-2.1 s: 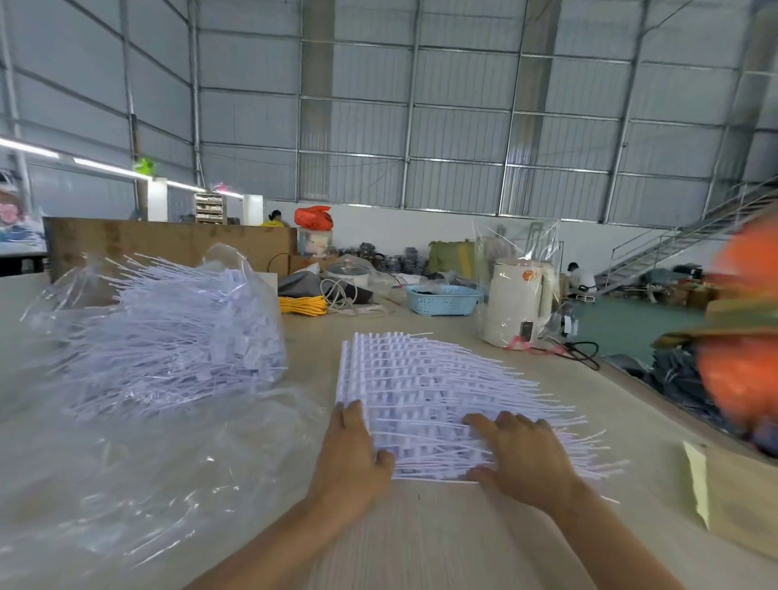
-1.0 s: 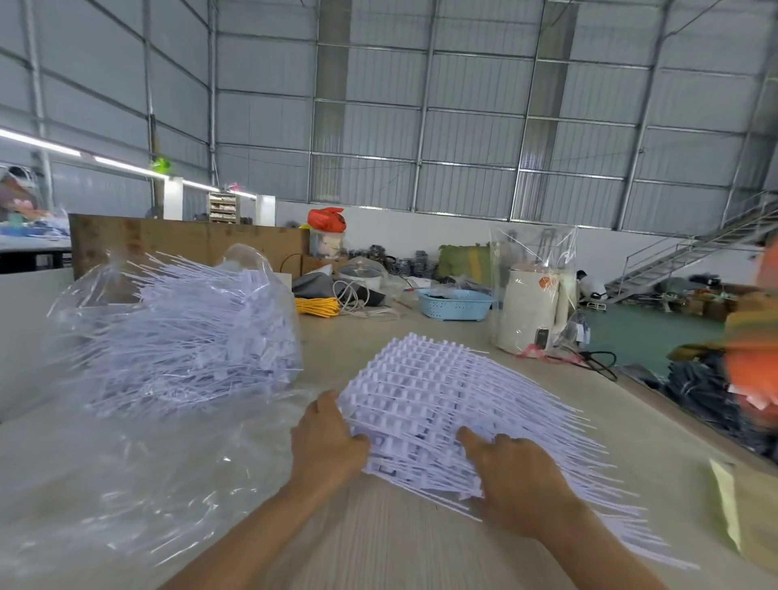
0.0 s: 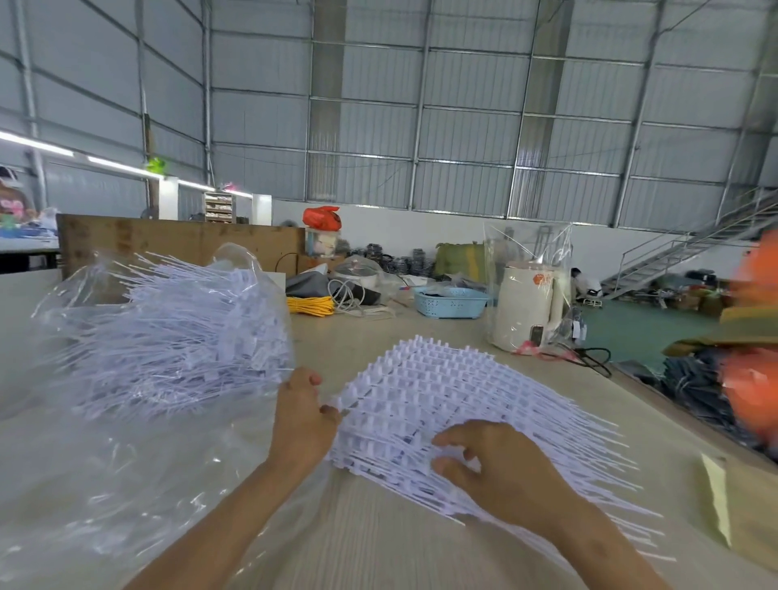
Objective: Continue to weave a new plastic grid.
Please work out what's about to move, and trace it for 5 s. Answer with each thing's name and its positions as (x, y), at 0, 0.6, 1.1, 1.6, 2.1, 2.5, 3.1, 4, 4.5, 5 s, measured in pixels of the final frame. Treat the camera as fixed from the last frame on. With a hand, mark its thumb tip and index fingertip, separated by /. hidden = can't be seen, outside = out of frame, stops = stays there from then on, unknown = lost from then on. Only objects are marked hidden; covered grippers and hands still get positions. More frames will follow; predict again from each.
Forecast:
white plastic tie strip: (365, 377) (430, 286) (451, 323) (589, 414) (445, 423) (515, 399) (516, 400) (503, 392) (560, 378) (507, 387)
small bunch of white ties: hidden hidden hidden hidden hidden hidden hidden hidden (364, 381) (391, 403)
left hand: (321, 404)/(320, 379) (376, 273)/(381, 233) (402, 301)/(402, 253) (409, 376)/(400, 405) (384, 366)/(372, 404) (385, 376)/(366, 390) (386, 323)/(425, 378) (406, 363)/(392, 390) (379, 343)/(389, 348) (424, 355)/(419, 384)
right hand: (428, 447)/(423, 428) (560, 360)/(557, 349) (448, 338)/(446, 336) (403, 398)/(412, 415) (392, 396)/(384, 400) (407, 386)/(392, 386) (402, 381)/(400, 368) (401, 388)/(391, 377) (412, 348)/(400, 336) (408, 407)/(411, 331)

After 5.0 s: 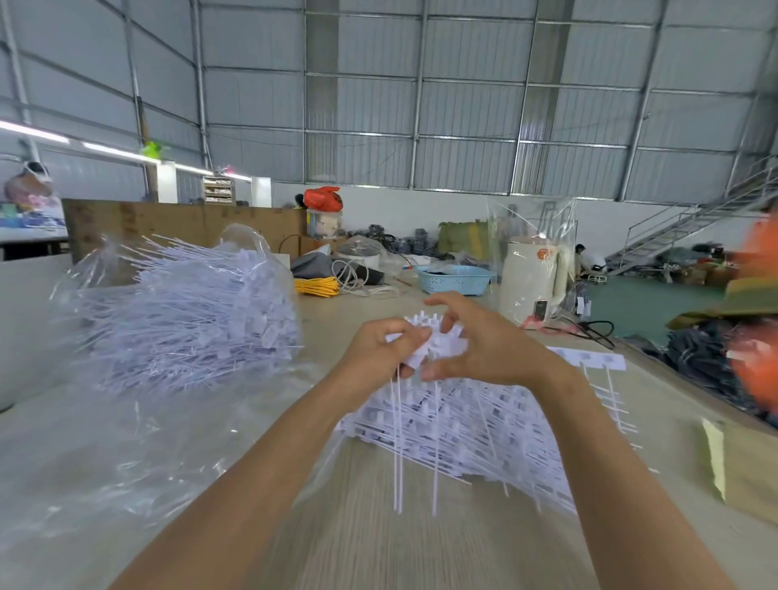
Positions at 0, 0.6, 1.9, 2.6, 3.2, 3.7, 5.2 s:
white plastic tie strip: (511, 353) (511, 355) (512, 337) (476, 348) (535, 337) (497, 338) (522, 289)
small bunch of white ties: (399, 371) (370, 367) (379, 371) (381, 372) (361, 383) (373, 377) (364, 337)
left hand: (430, 326)/(426, 352) (403, 314)/(394, 335) (414, 326)/(417, 335) (428, 322)/(416, 343) (420, 322)/(413, 342) (406, 336)/(413, 333) (397, 266)/(401, 296)
right hand: (415, 374)/(416, 303) (448, 364)/(462, 349) (407, 335)/(417, 337) (417, 346)/(425, 344) (440, 330)/(440, 340) (402, 343)/(398, 330) (473, 289)/(484, 299)

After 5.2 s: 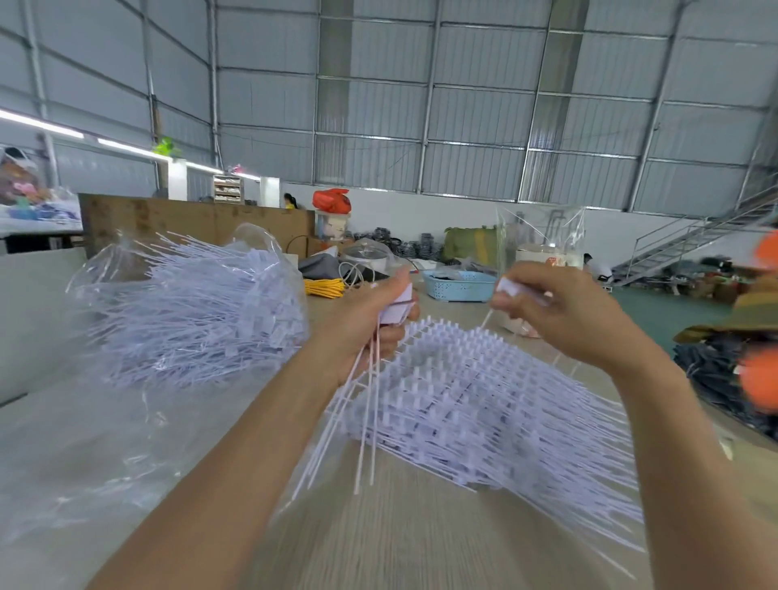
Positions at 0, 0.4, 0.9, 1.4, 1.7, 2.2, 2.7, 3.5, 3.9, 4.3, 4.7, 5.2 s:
white plastic tie strip: (535, 298) (470, 331) (466, 326) (453, 333) (453, 334) (456, 341) (447, 356) (459, 332) (458, 337) (453, 334) (509, 313) (477, 324)
small bunch of white ties: (377, 341) (394, 366) (216, 276) (247, 427) stops
left hand: (409, 271)/(413, 301) (424, 305)/(431, 328) (270, 212)/(274, 226) (277, 448)/(269, 411) (275, 380)/(259, 347) (459, 318)/(445, 336) (433, 327)/(425, 357) (429, 324)/(429, 335) (456, 317)/(454, 337) (441, 302)/(434, 339) (403, 279)/(394, 303) (447, 297)/(433, 336)
right hand: (485, 296)/(496, 307) (439, 328)/(412, 302) (437, 332)/(431, 307) (433, 344)/(425, 323) (431, 346)/(419, 321) (421, 351)/(423, 300) (424, 357)/(447, 369) (448, 335)/(433, 335) (430, 358)/(444, 307) (433, 340)/(429, 347) (480, 318)/(490, 330) (459, 331)/(476, 349)

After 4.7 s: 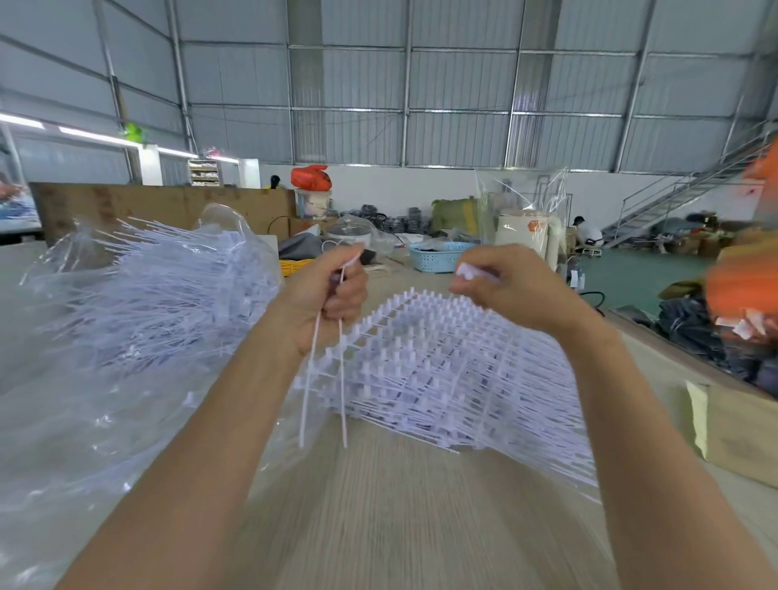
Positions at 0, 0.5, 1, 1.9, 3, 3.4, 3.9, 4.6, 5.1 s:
white plastic tie strip: (477, 274) (445, 287) (426, 302) (399, 301) (480, 278) (408, 294) (409, 306) (405, 316) (417, 288)
left hand: (368, 247)/(357, 271) (411, 261)/(402, 303) (427, 281)/(414, 310) (391, 241)/(387, 276) (390, 285)/(375, 302) (410, 291)/(419, 307) (403, 287)/(402, 314) (398, 299)/(385, 320) (402, 251)/(429, 287)
right hand: (448, 281)/(459, 293) (427, 295)/(445, 312) (406, 319)/(410, 294) (393, 313)/(411, 322) (451, 284)/(465, 295) (395, 301)/(379, 281) (396, 311)/(407, 315) (396, 322)/(394, 314) (394, 295)/(391, 290)

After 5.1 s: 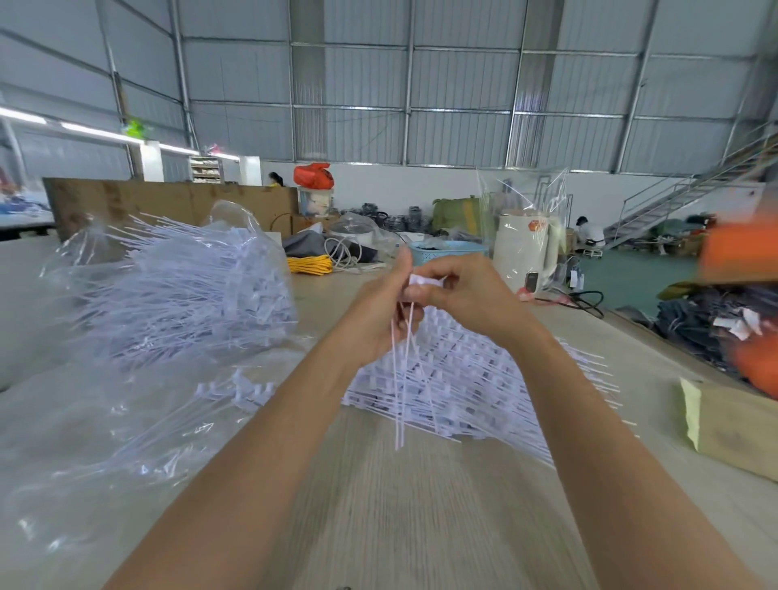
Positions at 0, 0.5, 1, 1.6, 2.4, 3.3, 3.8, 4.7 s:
stack of white plastic tie strips: (462, 375) (462, 375) (462, 375) (480, 352) (457, 379) (451, 373) (442, 367) (434, 366)
white plastic tie strip: (423, 283) (397, 283) hidden hidden hidden hidden hidden hidden
left hand: (410, 248)/(434, 283) (426, 292)/(413, 303) (248, 402)/(226, 373) (427, 352)/(390, 348) (384, 375)/(354, 349) (354, 360)/(333, 342) (358, 362)/(343, 374) (339, 295)/(333, 305)
right hand: (401, 290)/(399, 285) (402, 287)/(402, 277) (412, 373)/(429, 342) (400, 425)/(408, 362) (493, 379)/(510, 355) (673, 437)/(685, 431) (531, 366)/(559, 361) (538, 371)/(545, 372)

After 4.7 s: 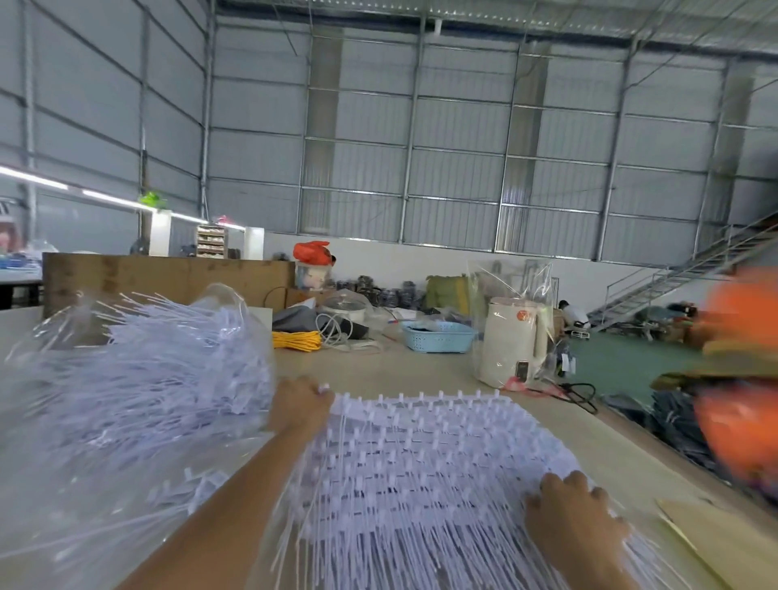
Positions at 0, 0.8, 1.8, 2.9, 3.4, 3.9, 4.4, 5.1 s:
white plastic tie strip: (401, 408) (399, 266) (430, 385) (458, 382) (556, 293) (462, 457) (467, 454) (467, 444)
left hand: (323, 385)/(317, 396) (306, 248)/(306, 243) (371, 358)/(372, 386) (362, 372)/(353, 387) (369, 411)/(370, 424) (354, 402)/(367, 441) (377, 404)/(381, 414) (379, 392)/(377, 410)
right hand: (534, 487)/(541, 487) (482, 325)/(494, 273) (369, 390)/(379, 396) (375, 385)/(362, 385) (432, 268)/(472, 307) (353, 443)/(360, 433) (373, 446)/(394, 452) (366, 427)/(374, 432)

